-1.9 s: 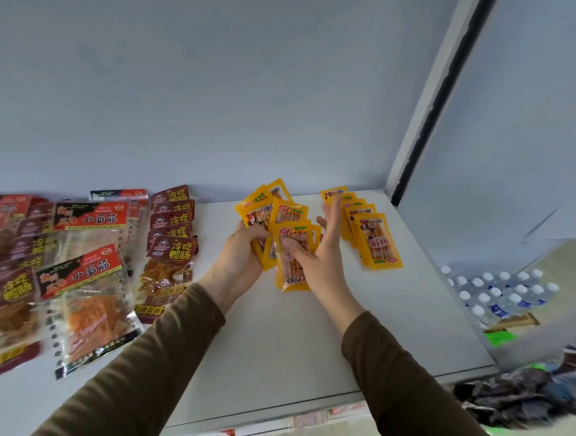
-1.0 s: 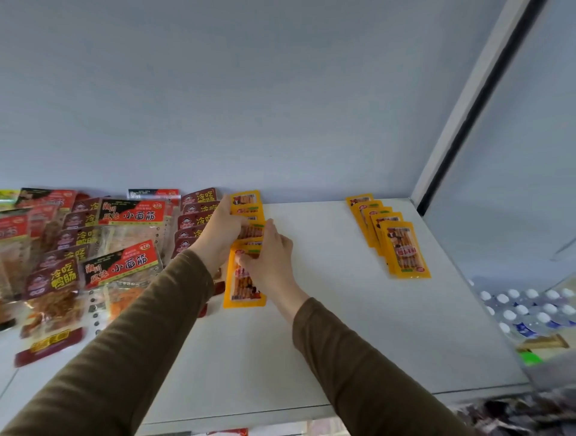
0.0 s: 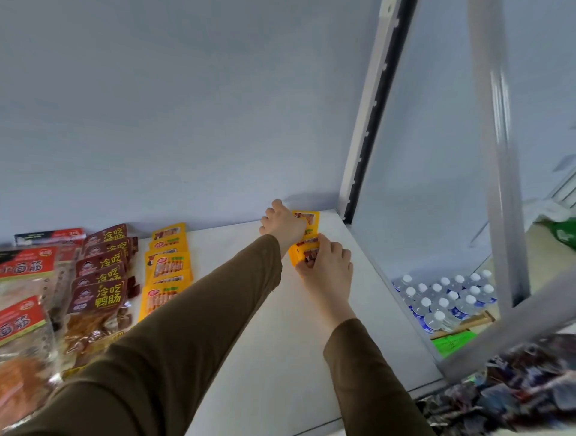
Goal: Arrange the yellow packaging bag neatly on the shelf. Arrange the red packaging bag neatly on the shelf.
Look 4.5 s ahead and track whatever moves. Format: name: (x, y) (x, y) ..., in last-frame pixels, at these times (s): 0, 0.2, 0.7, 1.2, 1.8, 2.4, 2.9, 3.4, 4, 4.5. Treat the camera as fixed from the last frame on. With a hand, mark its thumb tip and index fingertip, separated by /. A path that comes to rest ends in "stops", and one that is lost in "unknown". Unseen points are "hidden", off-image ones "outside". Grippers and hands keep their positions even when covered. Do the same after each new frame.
bunch of small yellow snack packets: (306, 243) (307, 244) (310, 247) (304, 242) (250, 244) (237, 270) (227, 262) (242, 247) (242, 247) hidden
left hand: (303, 222)/(280, 204) (316, 224)/(286, 215) (311, 228)/(293, 218) (305, 221)/(297, 216) (243, 230)/(234, 216) (219, 240)/(206, 215) (162, 321)/(159, 279) outside outside unknown
right hand: (300, 255)/(320, 237) (301, 256)/(322, 241) (297, 258)/(324, 237) (300, 258)/(332, 230) (231, 253)/(277, 228) (228, 287)/(246, 257) (194, 328)/(204, 291) outside outside unknown

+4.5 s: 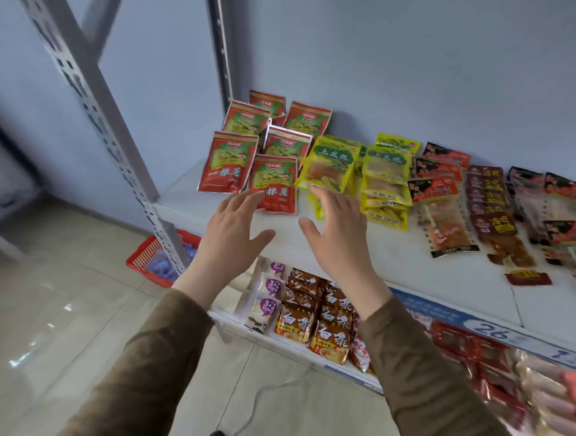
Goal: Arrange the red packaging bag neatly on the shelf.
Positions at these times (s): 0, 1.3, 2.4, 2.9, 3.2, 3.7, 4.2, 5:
stack of red snack bags: (239, 144) (235, 137) (231, 159) (234, 155) (232, 154) (236, 147) stops
left hand: (275, 226)/(262, 189) (225, 141)/(215, 118) (230, 158)/(221, 134) (227, 147)/(212, 123) (227, 147)/(217, 125) (233, 137)/(224, 114) (235, 142)/(227, 122) (228, 131)/(226, 122)
right hand: (303, 215)/(313, 188) (250, 145)/(260, 126) (239, 162)/(259, 141) (240, 155)/(269, 135) (236, 151)/(263, 131) (241, 141)/(266, 129) (241, 138)/(263, 127) (256, 123)/(269, 128)

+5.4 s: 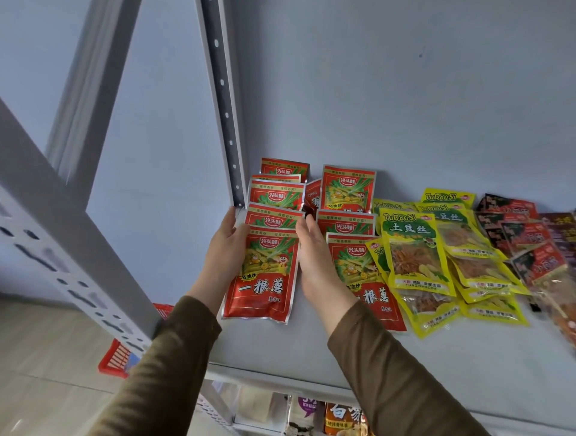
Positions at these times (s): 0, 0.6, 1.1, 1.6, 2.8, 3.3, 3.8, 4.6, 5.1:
left hand: (247, 219)/(235, 206) (264, 222)/(244, 197) (362, 270)/(359, 230) (344, 212)/(320, 210) (347, 192)/(328, 192) (342, 202)/(326, 179) (346, 201)/(313, 183) (352, 192)/(324, 167) (347, 184)/(339, 187)
right hand: (301, 216)/(308, 211) (327, 230)/(335, 207) (389, 248)/(391, 224) (350, 206)/(360, 194) (347, 192)/(353, 196) (351, 191)/(352, 196) (347, 190)/(357, 196) (352, 179)/(370, 186) (382, 189)/(366, 196)

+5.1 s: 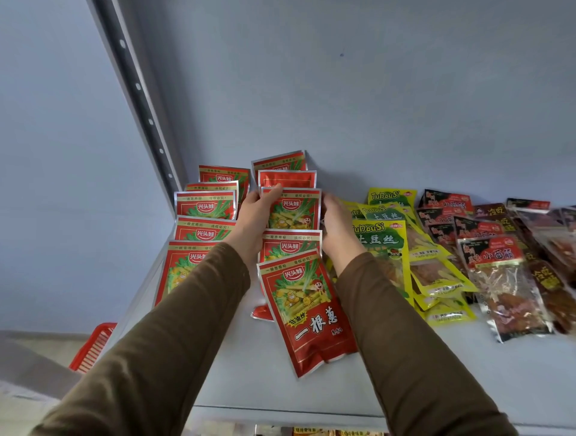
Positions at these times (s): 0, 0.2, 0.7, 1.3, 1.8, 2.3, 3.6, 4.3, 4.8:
stack of red snack bags: (292, 252) (291, 252) (291, 251) (291, 251) (290, 251) (287, 253) (275, 255) stops
left hand: (284, 189)/(278, 192) (284, 197)/(276, 195) (281, 198)/(271, 190) (286, 200)/(275, 189) (289, 198)/(274, 183) (291, 206)/(252, 174) (318, 321)/(304, 261) (273, 209)/(264, 182) (278, 194)/(270, 193)
right hand: (323, 191)/(309, 199) (309, 199)/(306, 204) (311, 201)/(304, 201) (304, 176)/(303, 192) (303, 186)/(295, 197) (301, 186)/(300, 193) (288, 205)/(288, 195) (310, 188)/(301, 200) (293, 191)/(288, 198)

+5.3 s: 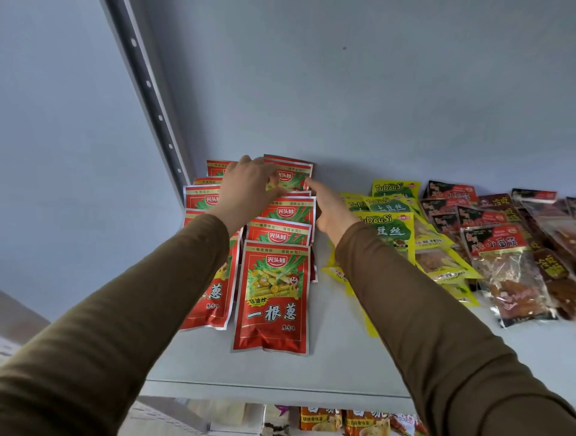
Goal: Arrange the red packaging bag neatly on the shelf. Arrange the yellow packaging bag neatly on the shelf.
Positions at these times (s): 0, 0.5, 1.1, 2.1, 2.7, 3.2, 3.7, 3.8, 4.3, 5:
stack of yellow-green snack bags: (387, 245) (387, 245) (387, 245) (387, 245) (387, 245) (387, 245) (387, 245) (387, 245) (366, 261) (359, 268)
left hand: (286, 185)/(275, 183) (260, 196)/(265, 194) (296, 266)/(282, 242) (316, 314)/(313, 267) (276, 295)/(273, 249) (231, 283)/(227, 245) (291, 291)/(282, 243) (305, 288)/(294, 243) (315, 279)/(300, 236) (389, 302)/(372, 256)
right hand: (301, 179)/(293, 190) (300, 177)/(290, 189) (300, 179)/(290, 192) (301, 185)/(289, 195) (309, 180)/(320, 178) (262, 255)/(282, 222) (298, 204)/(307, 193) (309, 193)/(304, 193) (317, 181)/(309, 185) (397, 231)/(386, 213)

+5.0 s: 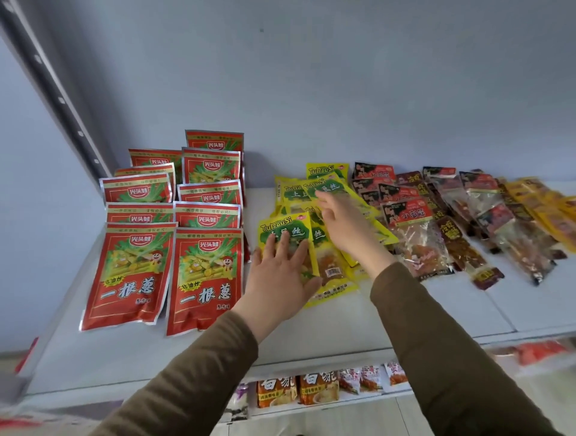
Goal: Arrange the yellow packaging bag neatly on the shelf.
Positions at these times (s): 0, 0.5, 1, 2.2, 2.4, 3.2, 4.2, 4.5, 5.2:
stack of yellow-green snack bags: (300, 247) (300, 246) (293, 244) (283, 248) (283, 248) (282, 247) (287, 253) (286, 256) (284, 231)
stack of yellow-green snack bags: (349, 218) (352, 219) (365, 215) (370, 214) stops
left hand: (320, 274)/(305, 234) (322, 264)/(306, 228) (324, 265)/(318, 235) (332, 266)/(311, 243) (335, 272)/(320, 241) (317, 251)/(307, 218) (305, 244)/(273, 208) (297, 220)/(251, 198) (294, 206)/(271, 180)
right hand: (326, 209)/(316, 193) (358, 193)/(344, 182) (337, 221)/(329, 200) (318, 213)/(312, 198) (311, 207)/(313, 198) (312, 189)/(309, 183) (305, 189)/(317, 186) (306, 196)/(313, 192) (298, 184)/(300, 181)

